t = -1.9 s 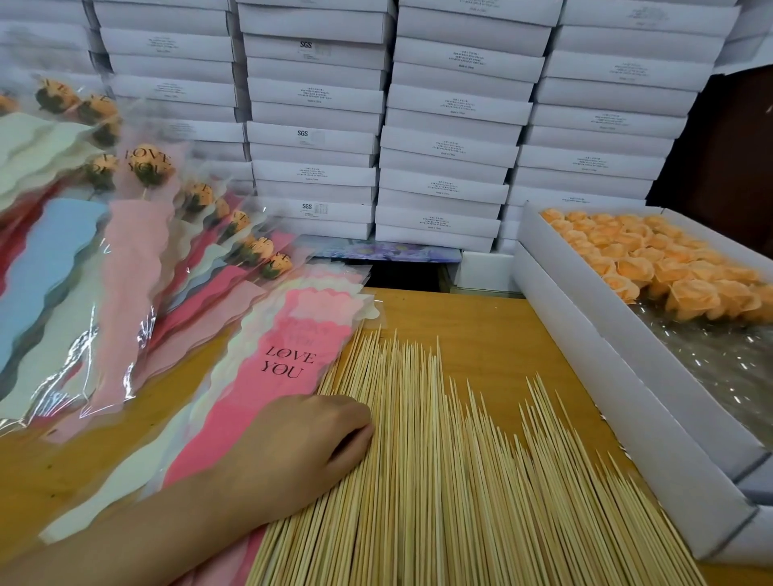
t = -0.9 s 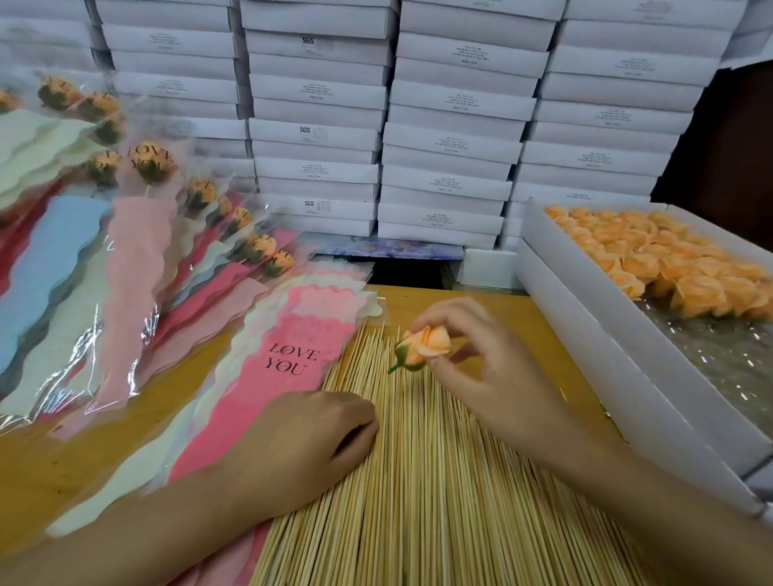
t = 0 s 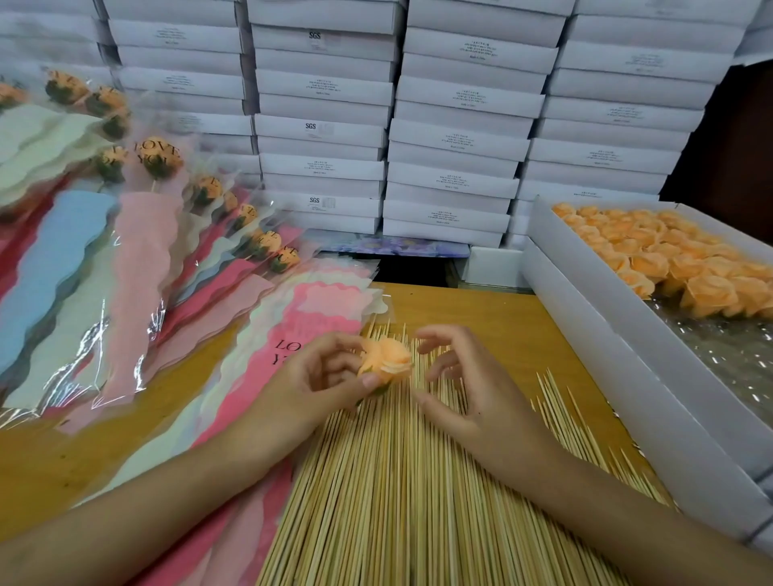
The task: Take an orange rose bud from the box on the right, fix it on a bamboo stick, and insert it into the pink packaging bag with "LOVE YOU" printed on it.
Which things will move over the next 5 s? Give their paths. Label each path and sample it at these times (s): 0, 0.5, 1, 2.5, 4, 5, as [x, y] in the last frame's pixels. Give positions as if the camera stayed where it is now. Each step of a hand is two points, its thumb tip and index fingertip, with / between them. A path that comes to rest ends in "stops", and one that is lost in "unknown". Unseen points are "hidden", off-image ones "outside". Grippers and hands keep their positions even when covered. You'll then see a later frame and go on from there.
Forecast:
orange rose bud: [385, 360] [356, 341] [358, 340] [349, 339] [356, 343] [307, 229]
bamboo stick: hidden hidden hidden [492, 473] [494, 475] [446, 375]
left hand: [380, 383]/[375, 353] [356, 359]/[364, 339] [355, 355]/[365, 336] [352, 350]/[355, 331] [359, 361]/[368, 330] [277, 324]/[278, 311]
right hand: [409, 390]/[409, 336] [419, 389]/[420, 353] [433, 386]/[422, 331] [406, 398]/[377, 372] [407, 398]/[379, 375] [432, 364]/[400, 373]

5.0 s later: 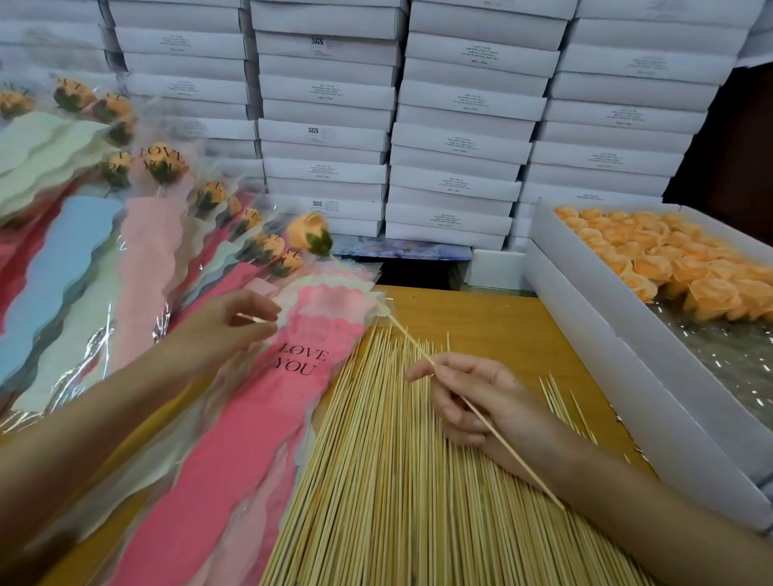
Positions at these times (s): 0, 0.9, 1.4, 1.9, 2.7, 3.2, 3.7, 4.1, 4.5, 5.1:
orange rose bud: [309, 234] [422, 214] [458, 210] [493, 229] [555, 170] [735, 189] [644, 219] [546, 219] [518, 231] [559, 233]
bamboo stick: [447, 379] [471, 369] [482, 359] [488, 358] [500, 327] [546, 298] [502, 318] [447, 359] [431, 379] [457, 355]
pink LOVE YOU packaging bag: [236, 441] [225, 437] [287, 455] [353, 507] [344, 523] [353, 530] [356, 529] [362, 530] [364, 532] [362, 507]
left hand: [280, 327]/[281, 315] [272, 328]/[284, 304] [325, 341]/[346, 297] [368, 411]/[389, 341] [363, 381]/[370, 366] [364, 381]/[360, 375] [364, 374]/[362, 377] [364, 374]/[362, 376] [364, 373]/[359, 373] [390, 411]/[396, 403]
right hand: [434, 368]/[402, 377] [459, 347]/[432, 348] [469, 337]/[447, 336] [479, 336]/[459, 316] [496, 313]/[478, 295] [515, 307]/[512, 298] [486, 323]/[479, 322] [448, 347]/[437, 342] [438, 358]/[427, 364] [458, 344]/[451, 318]

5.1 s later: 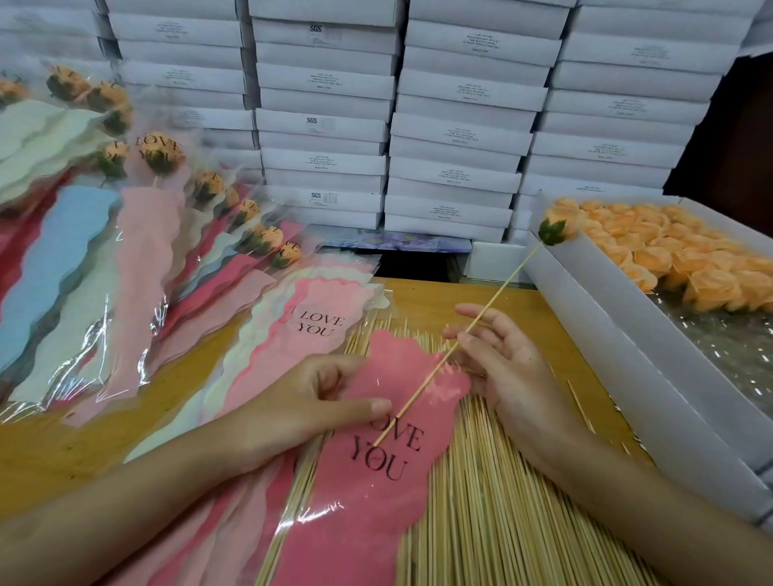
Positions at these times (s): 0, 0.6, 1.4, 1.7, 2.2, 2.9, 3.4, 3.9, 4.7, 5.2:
orange rose bud: [560, 222] [524, 227] [491, 247] [467, 259] [462, 270] [472, 285] [451, 303] [456, 310] [436, 329] [425, 346]
bamboo stick: [457, 346] [440, 360] [406, 408] [394, 423] [385, 427] [384, 437] [373, 446] [372, 449] [361, 462] [349, 473]
pink LOVE YOU packaging bag: [362, 495] [369, 501] [372, 502] [370, 502] [361, 500] [357, 502] [352, 502] [347, 503] [343, 504] [338, 503]
left hand: [390, 401]/[396, 393] [408, 440]/[387, 419] [397, 445]/[357, 412] [393, 440]/[374, 418] [388, 432]/[383, 400] [390, 445]/[384, 393] [379, 443]/[373, 377] [380, 445]/[375, 370] [388, 430]/[389, 376] [389, 423]/[410, 385]
right hand: [458, 334]/[451, 308] [460, 325]/[483, 277] [464, 328]/[448, 294] [450, 338]/[423, 314] [467, 324]/[454, 292] [478, 321]/[447, 303] [460, 327]/[424, 334] [479, 320]/[476, 289] [460, 332]/[451, 328] [442, 343]/[444, 350]

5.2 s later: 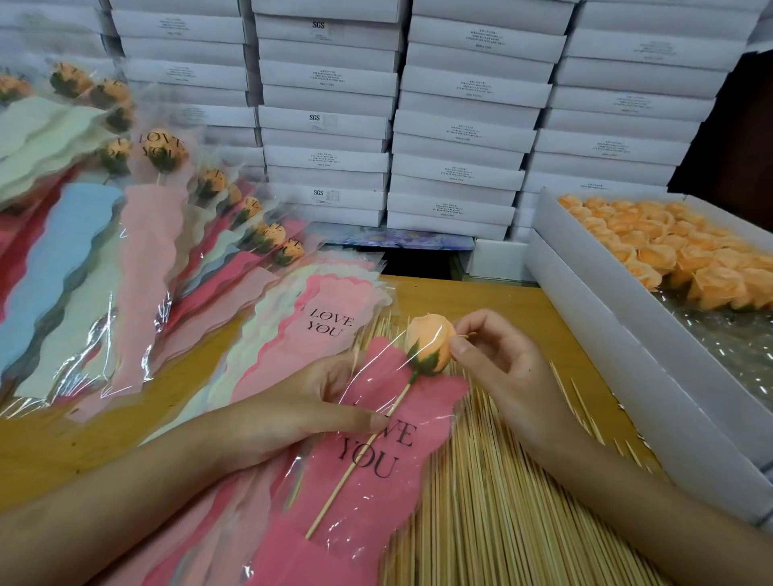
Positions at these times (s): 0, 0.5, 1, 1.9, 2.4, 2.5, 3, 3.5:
orange rose bud: [429, 343] [428, 347] [417, 351] [406, 368] [387, 389] [387, 391] [389, 397] [387, 407]
bamboo stick: [353, 469] [347, 466] [331, 464] [317, 473] [296, 486] [297, 487] [308, 482] [317, 477]
pink LOVE YOU packaging bag: [342, 499] [339, 496] [323, 494] [310, 494] [300, 501] [299, 501] [308, 500] [309, 498]
left hand: [393, 419]/[413, 381] [379, 364]/[402, 387] [365, 358]/[388, 366] [362, 355]/[390, 362] [366, 355]/[397, 371] [366, 356]/[400, 364] [388, 371]/[408, 365] [390, 381]/[408, 361]
right hand: [445, 339]/[448, 347] [448, 348]/[450, 360] [445, 346]/[434, 340] [436, 360]/[438, 360] [411, 392]/[456, 390] [415, 389]/[455, 390] [435, 362]/[456, 380] [440, 353]/[434, 371]

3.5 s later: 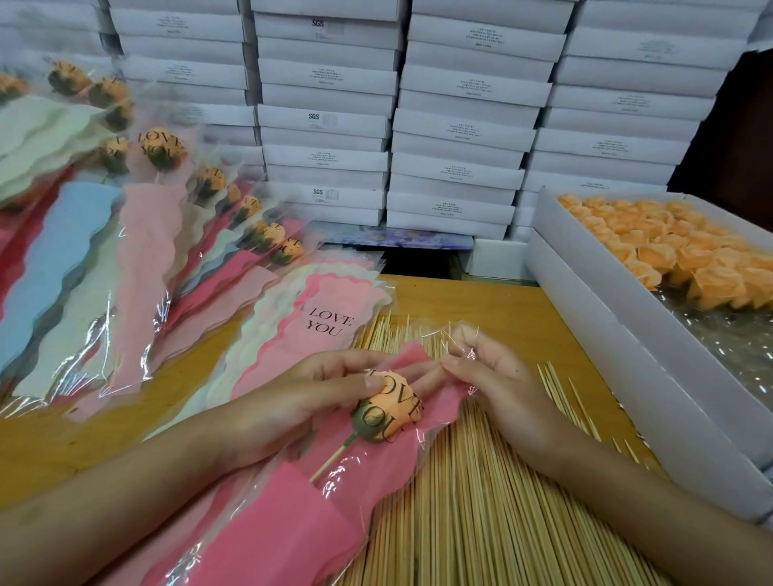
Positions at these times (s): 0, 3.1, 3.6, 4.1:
orange rose bud: [386, 406] hidden [3, 57] [3, 57]
pink LOVE YOU packaging bag: [308, 498] hidden [10, 54] [10, 54]
right hand: [440, 353]/[434, 371] [514, 310]/[491, 316] [508, 312]/[485, 319] [504, 314]/[482, 322]

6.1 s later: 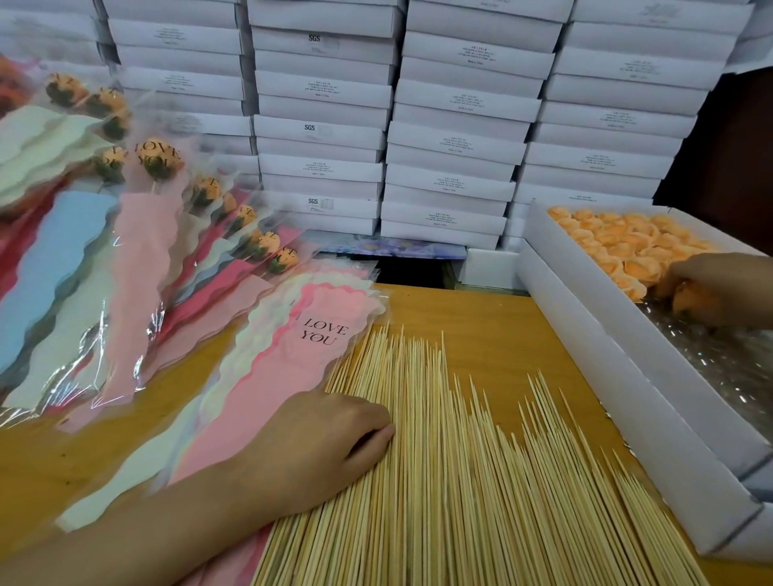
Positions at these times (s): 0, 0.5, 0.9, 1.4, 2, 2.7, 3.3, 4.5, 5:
orange rose bud: [697, 298] [702, 286] [622, 237] [419, 363] [396, 389] [357, 346] [360, 348] [354, 344] [348, 343]
bamboo stick: hidden hidden hidden hidden hidden hidden hidden [476, 436] [519, 475]
left hand: [396, 424]/[358, 442] [396, 423]/[360, 444] [397, 422]/[361, 445] [385, 390]/[350, 425] [394, 410]/[402, 370] [368, 370]/[361, 338] [366, 372]/[363, 343] [358, 356]/[365, 324] [354, 351]/[358, 330]
right hand: [680, 303]/[662, 296] [705, 315]/[680, 284] [593, 263]/[598, 226] [419, 372]/[408, 356] [411, 394]/[391, 368] [408, 405]/[404, 406] [412, 401]/[427, 416] [451, 353]/[452, 302] [419, 392]/[383, 368]

